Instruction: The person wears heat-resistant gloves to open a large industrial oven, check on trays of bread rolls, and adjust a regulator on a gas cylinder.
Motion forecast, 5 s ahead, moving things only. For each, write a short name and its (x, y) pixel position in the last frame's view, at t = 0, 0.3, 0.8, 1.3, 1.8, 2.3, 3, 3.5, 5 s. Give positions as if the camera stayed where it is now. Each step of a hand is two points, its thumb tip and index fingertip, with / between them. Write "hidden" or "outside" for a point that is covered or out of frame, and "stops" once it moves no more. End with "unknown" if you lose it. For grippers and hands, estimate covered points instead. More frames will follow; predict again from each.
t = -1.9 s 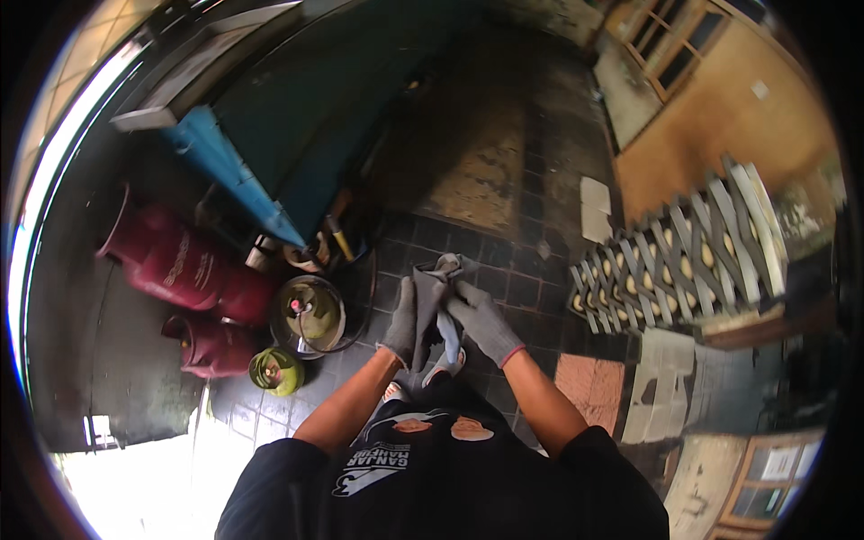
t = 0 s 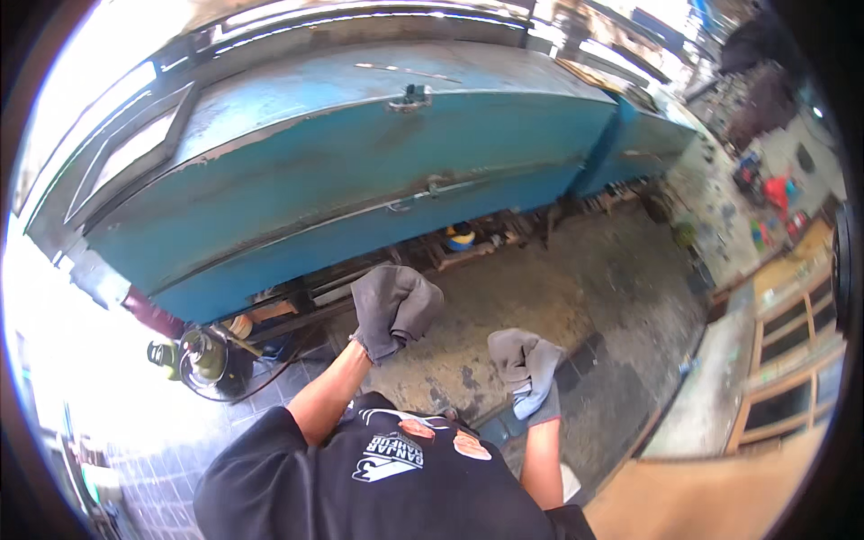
dark gray cloth: (398, 304) (392, 287) (400, 226) (404, 242) (406, 241) (399, 237) (405, 233) (402, 242) (404, 305)
blue-gray cloth: (524, 364) (496, 278) (436, 223) (503, 241) (529, 230) (532, 230) (515, 210) (496, 192) (417, 280)
left hand: (421, 297)/(419, 304) (407, 274)/(403, 269) (418, 202)/(416, 211) (380, 229)/(399, 215) (381, 233)/(400, 225) (382, 229)/(400, 221) (382, 230)/(401, 216) (382, 236)/(405, 221) (390, 288)/(395, 280)
right hand: (517, 360)/(515, 361) (489, 276)/(483, 275) (434, 223)/(431, 222) (489, 229)/(481, 225) (502, 224)/(494, 217) (503, 221)/(497, 211) (504, 205)/(498, 192) (489, 186)/(485, 171) (405, 274)/(402, 283)

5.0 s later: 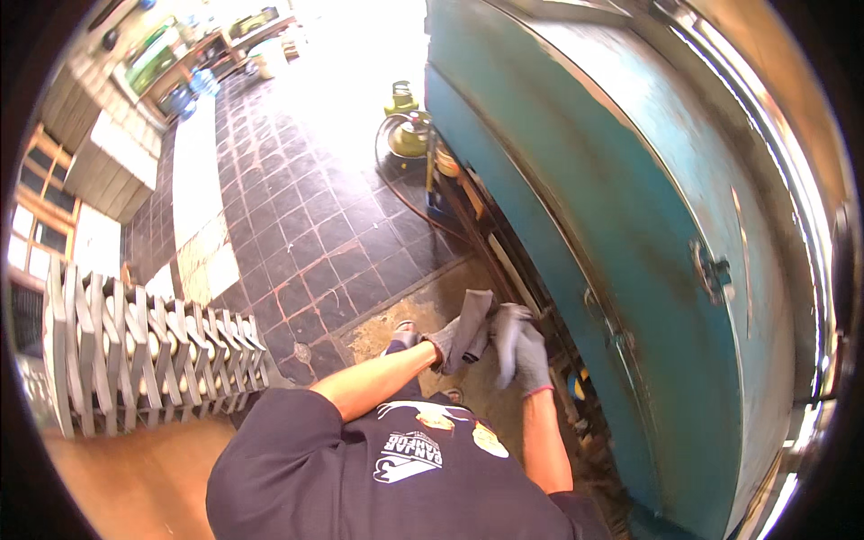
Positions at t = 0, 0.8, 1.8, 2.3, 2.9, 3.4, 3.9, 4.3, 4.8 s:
dark gray cloth: (471, 324) (273, 174) (330, 70) (352, 75) (394, 87) stops
blue-gray cloth: (508, 337) (291, 158) (342, 74) (347, 83) (404, 99) stops
gas valve on oven pipe: hidden hidden (471, 34) (471, 35) hidden hidden hidden (498, 46) (495, 42)
left hand: (487, 305)/(501, 312) (269, 152)/(293, 147) (349, 63)/(357, 72) (359, 73)/(362, 82) (404, 91)/(406, 98) (404, 89)/(409, 93) (401, 88)/(408, 89) (401, 83)/(409, 81) (400, 86)/(407, 91)
right hand: (511, 323)/(503, 322) (281, 162)/(283, 163) (437, 51)/(446, 50) (480, 31)/(491, 28) (497, 38)/(508, 33) (487, 44)/(495, 43) (494, 44)/(501, 40) (503, 40)/(511, 41) (501, 36)/(510, 39)

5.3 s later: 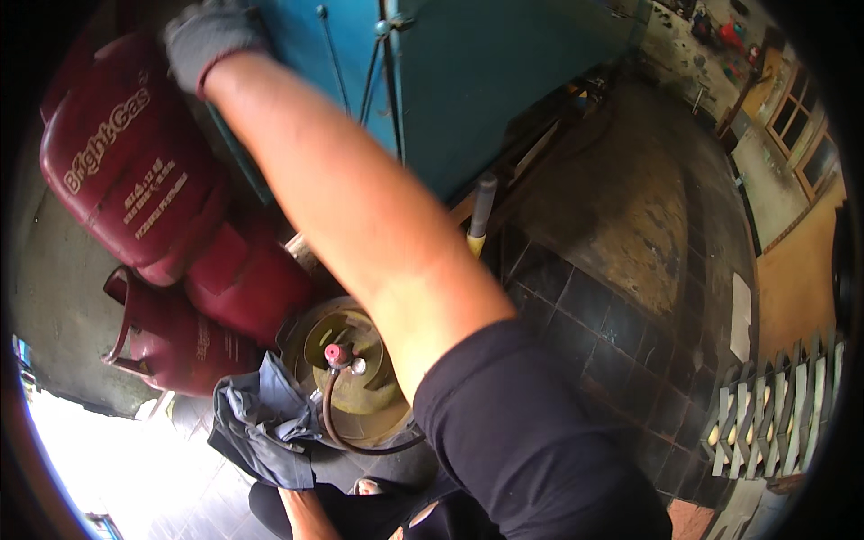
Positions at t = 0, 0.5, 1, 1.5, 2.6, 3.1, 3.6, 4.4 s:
dark gray cloth: (238, 439) (236, 439) (237, 432) (246, 437) hidden hidden (787, 85) (660, 45)
blue-gray cloth: (274, 420) (265, 425) (269, 405) (283, 406) hidden hidden (798, 179) (678, 72)
left hand: (251, 421)/(234, 405) (247, 410)/(227, 394) (260, 399)/(244, 383) (287, 372)/(273, 354) unknown
right hand: (171, 42)/(176, 22) (306, 412)/(295, 398) (412, 384)/(411, 371) (420, 363)/(421, 349) unknown

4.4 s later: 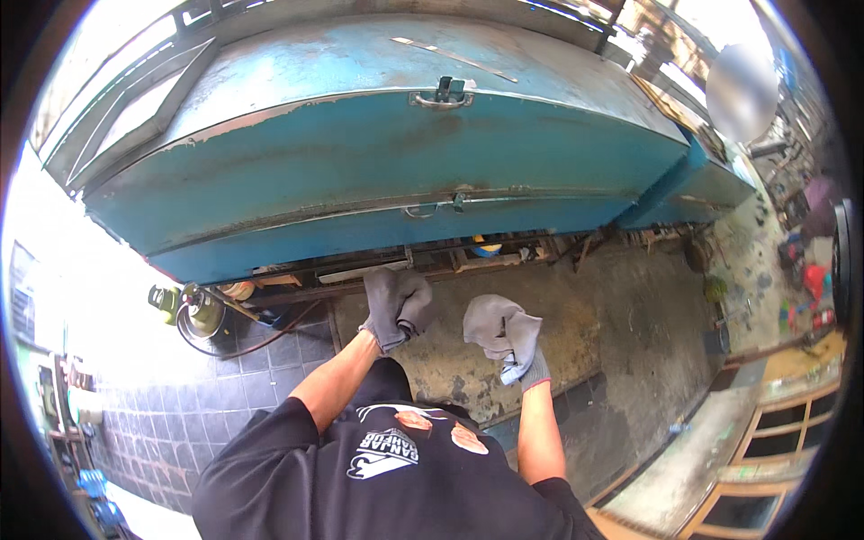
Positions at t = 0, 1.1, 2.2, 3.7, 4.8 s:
dark gray cloth: (398, 300) (431, 293) (357, 430) (476, 386) (474, 293)
blue-gray cloth: (502, 332) (507, 299) (283, 244) (521, 227) (552, 247)
narrow teal oven door: (419, 227) (418, 273) (427, 283) stops
baking tray of bread rolls: hidden (344, 217) (313, 213) (353, 264) (353, 264)
baking tray of bread rolls: hidden (547, 192) (547, 192) (554, 215) (614, 243)
left hand: (422, 297)/(420, 293) (420, 268)/(430, 271) (352, 416)/(361, 416) (478, 383)/(473, 377) (481, 277)/(475, 268)
right hand: (500, 331)/(498, 332) (509, 303)/(504, 289) (277, 264)/(277, 246) (514, 223)/(513, 218) (546, 229)/(533, 250)

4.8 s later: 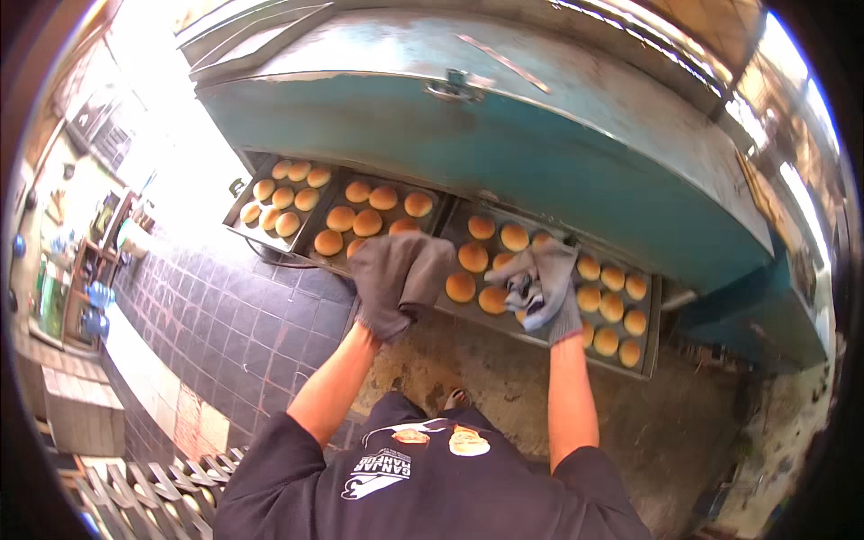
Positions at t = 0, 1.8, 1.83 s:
dark gray cloth: (402, 274) (286, 308) (283, 295)
blue-gray cloth: (535, 281) (359, 362) (358, 348)
left hand: (419, 264)/(413, 251) (276, 281)/(304, 296) (271, 274)/(294, 290)
right hand: (534, 258)/(513, 275) (371, 344)/(359, 344) (368, 332)/(358, 333)

